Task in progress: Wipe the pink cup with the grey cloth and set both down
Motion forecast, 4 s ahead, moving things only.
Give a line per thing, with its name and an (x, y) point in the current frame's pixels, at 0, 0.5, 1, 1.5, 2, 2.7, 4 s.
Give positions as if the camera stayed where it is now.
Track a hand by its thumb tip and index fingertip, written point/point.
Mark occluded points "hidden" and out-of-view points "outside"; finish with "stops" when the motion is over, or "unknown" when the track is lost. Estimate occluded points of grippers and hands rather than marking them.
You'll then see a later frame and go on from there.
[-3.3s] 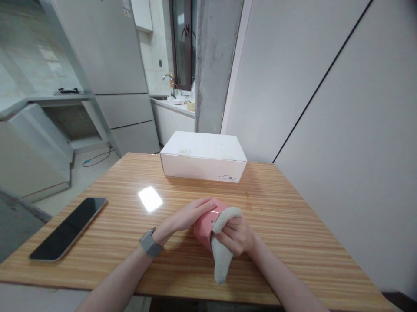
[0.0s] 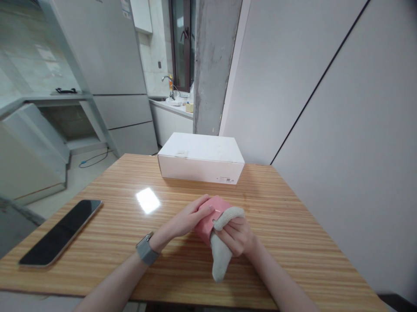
pink cup: (211, 216) (213, 214) (213, 214) (206, 217) (209, 217) (206, 219) (210, 202)
grey cloth: (222, 244) (226, 237) (223, 241) (219, 245) (222, 242) (218, 248) (225, 221)
left hand: (212, 205)/(215, 199) (211, 201)/(211, 206) (214, 203)/(219, 200) (207, 193)/(206, 206) (212, 200)/(213, 215) (207, 198)/(207, 207) (217, 207)/(211, 194)
right hand: (219, 238)/(212, 232) (222, 231)/(215, 225) (221, 235)/(215, 232) (216, 238)/(211, 234) (217, 237)/(211, 231) (216, 239)/(213, 240) (221, 227)/(213, 209)

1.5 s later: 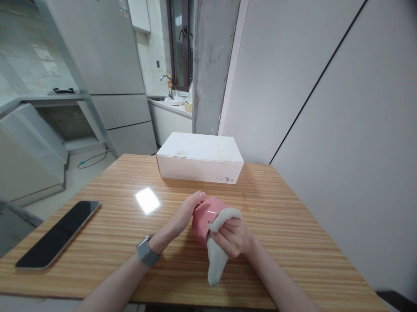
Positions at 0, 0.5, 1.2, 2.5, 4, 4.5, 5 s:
pink cup: (205, 218) (208, 218) (205, 219) (209, 202) (213, 208) (214, 208) (215, 203)
grey cloth: (218, 245) (222, 242) (218, 249) (225, 221) (229, 198) (233, 196) (235, 197)
left hand: (206, 193)/(205, 206) (211, 200)/(212, 215) (206, 198)/(206, 207) (216, 207)/(211, 194) unknown
right hand: (215, 238)/(210, 235) (216, 237)/(210, 232) (215, 239)/(212, 241) (220, 227)/(212, 209) (229, 196)/(224, 191) (232, 190)/(222, 189) (237, 193)/(225, 187)

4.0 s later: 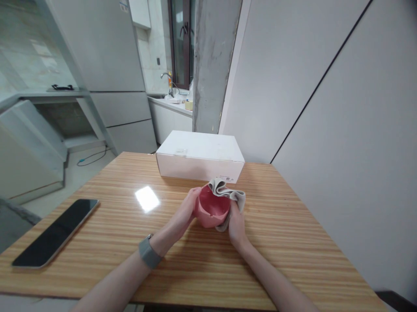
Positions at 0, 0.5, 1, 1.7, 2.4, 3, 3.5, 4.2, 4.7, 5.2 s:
pink cup: (212, 207) (214, 208) (215, 202) (210, 197) (214, 197) (204, 192) (214, 196) (216, 197) (211, 194) (227, 197)
grey cloth: (229, 198) (233, 196) (235, 196) (229, 198) (231, 202) (218, 214) (228, 211) (229, 213) (228, 208) (270, 245)
right hand: (229, 195)/(223, 191) (232, 189)/(222, 188) (237, 192)/(225, 186) (229, 192)/(219, 186) (233, 193)/(222, 186) (223, 195)/(212, 188) (228, 192)/(218, 187) (230, 193)/(220, 187) (230, 194)/(220, 188) (275, 220)/(259, 227)

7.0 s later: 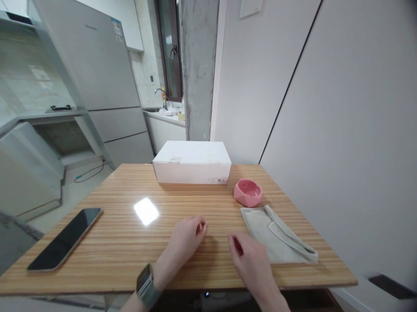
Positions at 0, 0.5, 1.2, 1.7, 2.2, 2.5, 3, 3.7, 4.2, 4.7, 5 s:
grey cloth: (276, 235) (276, 235) (276, 235) (276, 235) (276, 235) (276, 235) (276, 235) (276, 235) (276, 235) (268, 233) (265, 242)
left hand: (206, 223)/(206, 228) (190, 240)/(188, 254) (190, 241)/(188, 256) (190, 242)/(188, 256) (190, 242)/(188, 256) (190, 242)/(188, 256) (190, 242)/(188, 256) (190, 242)/(187, 256) (227, 252)/(227, 250) (264, 246)/(263, 229) (241, 236)/(250, 227)
right hand: (231, 236)/(230, 245) (210, 243)/(212, 255) (210, 243)/(211, 254) (210, 242)/(211, 255) (211, 243)/(211, 255) (211, 243)/(211, 256) (210, 243)/(210, 255) (211, 243)/(211, 256) (241, 239)/(242, 249) (277, 232)/(276, 225) (282, 230)/(280, 230)

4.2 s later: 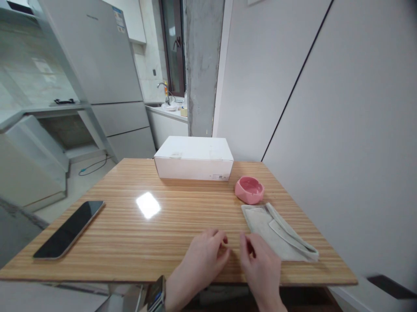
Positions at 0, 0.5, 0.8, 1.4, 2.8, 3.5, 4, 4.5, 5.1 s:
pink cup: (249, 190) (249, 190) (249, 190) (249, 190) (148, 185) stops
grey cloth: (277, 233) (268, 231) (266, 240) (239, 245) (237, 240) (238, 239) (242, 243) (241, 245) (212, 240)
left hand: (226, 248)/(227, 246) (265, 244)/(264, 227) (241, 233)/(250, 224) (230, 217)/(235, 214) (156, 188)/(139, 174) (232, 252)/(236, 218) (236, 230)/(236, 235) (235, 227)/(229, 234) (172, 245)/(178, 238)
right hand: (241, 236)/(241, 246) (278, 230)/(277, 223) (283, 229)/(281, 229) (240, 260)/(235, 259) (266, 234)/(265, 231) (246, 244)/(248, 239) (236, 208)/(238, 213) (242, 212)/(242, 214) (253, 224)/(258, 231)

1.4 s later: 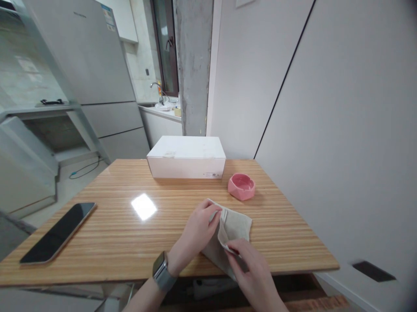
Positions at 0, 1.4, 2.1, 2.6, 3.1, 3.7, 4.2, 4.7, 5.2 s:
pink cup: (241, 186) (141, 184) stops
grey cloth: (229, 237) (230, 234) (228, 232) (233, 236) (233, 238) (204, 234) (204, 235) (204, 236) (196, 243)
left hand: (221, 211)/(226, 209) (150, 187)/(132, 174) (223, 244)/(226, 212) (227, 224)/(227, 229) (227, 221)/(221, 228) (165, 242)/(171, 235) (157, 263)/(167, 263) (159, 274)/(166, 270) (147, 289)/(153, 279)
right hand: (231, 251)/(227, 251) (256, 226)/(256, 224) (236, 236)/(238, 231) (228, 203)/(230, 209) (234, 207)/(234, 210) (244, 217)/(248, 224) (253, 231)/(250, 234) (255, 242)/(252, 247) (205, 243)/(198, 220)

